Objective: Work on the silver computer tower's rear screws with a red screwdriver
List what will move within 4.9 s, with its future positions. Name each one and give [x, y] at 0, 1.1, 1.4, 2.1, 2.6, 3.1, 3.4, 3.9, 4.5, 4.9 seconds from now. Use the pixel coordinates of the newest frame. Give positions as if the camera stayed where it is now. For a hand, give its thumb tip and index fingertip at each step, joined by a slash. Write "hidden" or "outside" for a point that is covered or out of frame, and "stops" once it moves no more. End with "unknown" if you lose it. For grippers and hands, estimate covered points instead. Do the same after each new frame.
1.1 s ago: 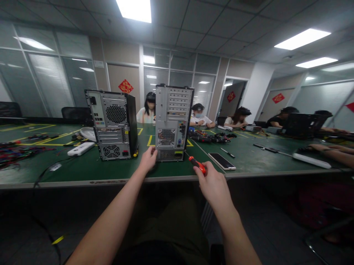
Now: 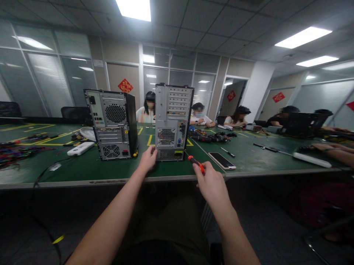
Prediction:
right hand: [196, 165]/[198, 169] [195, 167]/[198, 168] [195, 164]/[199, 170] [197, 166]/[197, 166] [198, 172]/[200, 169] [197, 166]/[199, 171] [196, 173]/[199, 171] [198, 166]/[202, 172] [196, 166]/[201, 172] [197, 172]/[199, 170]

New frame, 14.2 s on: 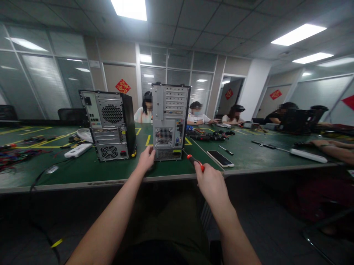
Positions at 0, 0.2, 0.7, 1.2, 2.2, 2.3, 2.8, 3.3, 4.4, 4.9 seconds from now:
right hand: [196, 164]/[199, 172] [195, 171]/[198, 168] [196, 163]/[200, 172] [194, 164]/[200, 170] [196, 162]/[198, 168] [197, 163]/[198, 164] [198, 168]/[198, 162] [198, 164]/[197, 158] [199, 160]/[199, 164] [194, 162]/[198, 165]

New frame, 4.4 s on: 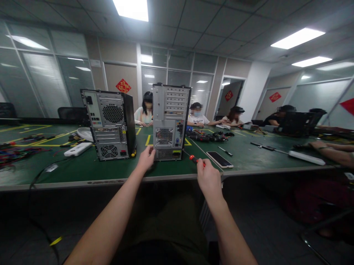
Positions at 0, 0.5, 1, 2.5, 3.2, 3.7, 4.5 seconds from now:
red and black screwdriver: [195, 160] [195, 161] [191, 159] [192, 160] [196, 162] [162, 168] [157, 166]
left hand: [155, 150]/[156, 149] [155, 150]/[156, 150] [155, 150]/[156, 150] [155, 150]/[157, 150] [144, 149]/[147, 148] [136, 153]/[138, 152] [137, 155]/[139, 154]
right hand: [199, 160]/[199, 164] [194, 162]/[197, 166] [194, 166]/[192, 160] [191, 162]/[194, 164] [194, 163]/[196, 164] [162, 170]/[163, 170] [157, 169]/[158, 169]

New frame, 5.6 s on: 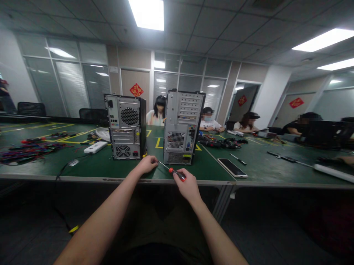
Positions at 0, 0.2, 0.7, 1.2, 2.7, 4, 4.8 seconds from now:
right hand: [174, 173]/[175, 175] [176, 173]/[176, 176] [175, 173]/[175, 176] [176, 173]/[176, 175] [177, 174]/[176, 173] [172, 185]/[170, 180] [172, 184]/[170, 178]

